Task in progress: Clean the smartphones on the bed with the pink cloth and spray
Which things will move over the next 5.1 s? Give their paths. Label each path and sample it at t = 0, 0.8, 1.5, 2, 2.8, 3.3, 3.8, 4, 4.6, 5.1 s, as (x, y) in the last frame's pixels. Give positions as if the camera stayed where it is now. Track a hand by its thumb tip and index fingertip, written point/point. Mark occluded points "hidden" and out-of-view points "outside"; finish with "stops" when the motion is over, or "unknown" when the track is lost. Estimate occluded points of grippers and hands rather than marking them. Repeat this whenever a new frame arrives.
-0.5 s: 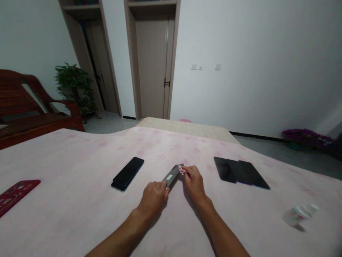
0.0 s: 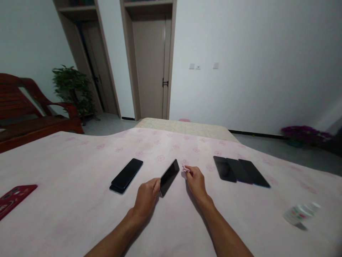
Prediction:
gray smartphone with white sticker: (169, 178) (175, 190) (178, 191) (174, 191) (174, 186) (175, 187) (175, 178) (173, 178) (176, 187) (178, 187)
small pink cloth: (186, 169) (178, 180) (191, 173) (183, 185) (185, 174) (181, 176) (173, 179) (182, 170) (186, 174) (187, 176)
left hand: (160, 180)/(161, 190) (175, 211)/(172, 190) (159, 199)/(173, 188) (167, 184)/(165, 171) (172, 204)/(167, 185) (171, 201)/(169, 189) (168, 185)/(168, 186) (166, 183)/(170, 186) (175, 202)/(174, 187) (176, 201)/(174, 189)
right hand: (188, 170)/(183, 166) (183, 182)/(177, 180) (190, 175)/(187, 173) (183, 186)/(182, 187) (188, 175)/(184, 173) (185, 177)/(179, 178) (178, 179)/(171, 175) (186, 171)/(180, 168) (188, 176)/(183, 174) (191, 178)/(184, 175)

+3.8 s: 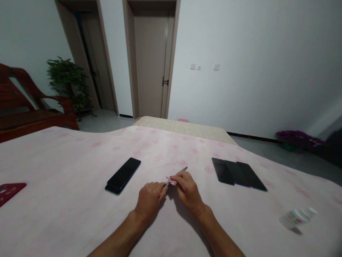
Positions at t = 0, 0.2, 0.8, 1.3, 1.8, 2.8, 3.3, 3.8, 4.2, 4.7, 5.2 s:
gray smartphone with white sticker: (174, 180) (173, 180) (176, 189) (177, 189) stops
small pink cloth: (172, 181) (182, 171) (185, 176) (186, 178) (182, 181) (171, 191) (176, 192) (176, 191) (176, 190) (189, 181) (188, 185)
left hand: (166, 187)/(166, 187) (165, 185)/(168, 188) (173, 204)/(172, 189) (175, 204)/(172, 190) (169, 185)/(170, 180) (169, 181)/(169, 182) (176, 190)/(177, 185) (173, 186)/(174, 183) (176, 189)/(171, 177) (179, 206)/(176, 186) (178, 203)/(177, 190)
right hand: (177, 180)/(170, 176) (185, 173)/(179, 169) (187, 178)/(182, 175) (190, 180)/(183, 177) (182, 177)/(181, 178) (174, 185)/(175, 187) (176, 184)/(175, 186) (176, 189)/(178, 188) (183, 189)/(180, 182) (191, 183)/(186, 180) (191, 187)/(183, 186)

